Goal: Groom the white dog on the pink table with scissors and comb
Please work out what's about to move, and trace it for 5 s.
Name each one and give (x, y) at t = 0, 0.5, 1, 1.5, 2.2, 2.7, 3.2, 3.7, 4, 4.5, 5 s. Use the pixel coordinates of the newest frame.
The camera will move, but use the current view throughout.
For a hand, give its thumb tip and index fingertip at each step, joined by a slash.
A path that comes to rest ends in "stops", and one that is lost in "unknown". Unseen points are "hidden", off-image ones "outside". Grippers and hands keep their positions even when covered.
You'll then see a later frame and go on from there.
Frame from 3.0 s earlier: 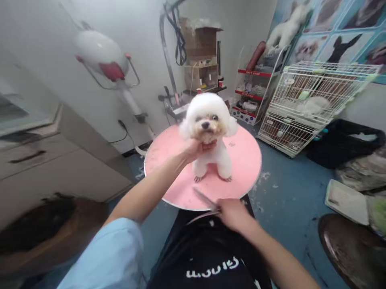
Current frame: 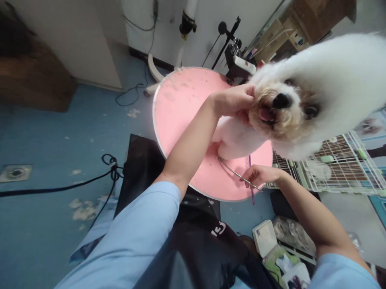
white fluffy dog: (274, 111) (276, 111) (282, 112) (281, 108) (272, 106) (273, 106) (275, 107) (274, 115) (277, 116) stops
curved silver scissors: (241, 177) (241, 181) (237, 180) (238, 181) (242, 174) (242, 176) (235, 182) (228, 183) stops
left hand: (257, 111)/(265, 107) (264, 113)/(266, 112) (265, 109)/(265, 113) (270, 108)/(266, 110) (264, 100)/(263, 107) (268, 102)/(265, 108) (264, 103)/(266, 110) (266, 107)/(267, 109) (272, 104)/(270, 108) stops
right hand: (251, 190)/(242, 186) (251, 195)/(239, 188) (247, 198)/(237, 189) (251, 196)/(242, 194) (255, 183)/(246, 185) (252, 189)/(242, 184) (242, 196)/(234, 191) (232, 203)/(226, 195) (232, 197)/(225, 191) (231, 198)/(226, 193) (230, 199)/(228, 196)

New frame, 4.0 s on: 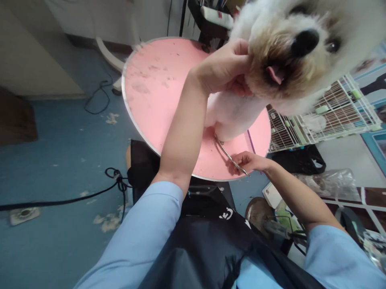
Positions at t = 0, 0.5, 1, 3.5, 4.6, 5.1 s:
white fluffy dog: (271, 76) (271, 73) (272, 74) (266, 68) (267, 76) (259, 70)
curved silver scissors: (232, 159) (231, 159) (231, 160) (212, 178) (196, 138) (196, 142)
left hand: (263, 62)/(262, 68) (264, 62)/(263, 70) (263, 64)/(262, 71) (260, 48)/(285, 44) (271, 61)/(282, 49) (262, 61)/(267, 44)
right hand: (239, 174)/(231, 170) (238, 175)/(232, 171) (237, 176)/(235, 174) (203, 176)/(201, 186) (179, 132)/(191, 134) (179, 139)/(190, 138)

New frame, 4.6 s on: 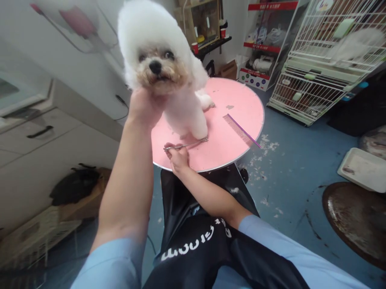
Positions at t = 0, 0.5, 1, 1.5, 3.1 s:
curved silver scissors: (184, 146) (183, 149) (186, 151) (188, 151) (198, 146)
right hand: (168, 148)/(178, 145) (168, 152)/(178, 148) (172, 155)/(182, 152) (176, 156)/(184, 152) (190, 151)/(196, 146)

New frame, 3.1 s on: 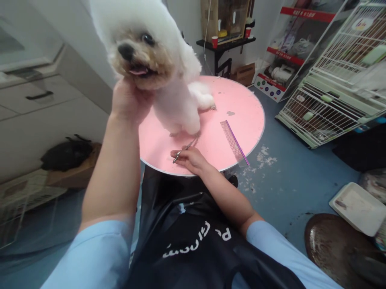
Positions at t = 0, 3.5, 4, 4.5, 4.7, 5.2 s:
white fluffy dog: hidden (166, 77) (164, 75) (170, 79) (172, 81) (174, 86)
curved silver scissors: (186, 149) (179, 135) (181, 136) (243, 147) (247, 148) (277, 170)
purple grooming comb: (234, 143) (234, 143) (234, 143) (235, 138) (247, 136) (276, 156)
right hand: (175, 152)/(183, 149) (165, 138)/(172, 137) (167, 141)/(172, 136) (241, 152)/(249, 154) (244, 157)/(247, 160) (273, 174)/(273, 185)

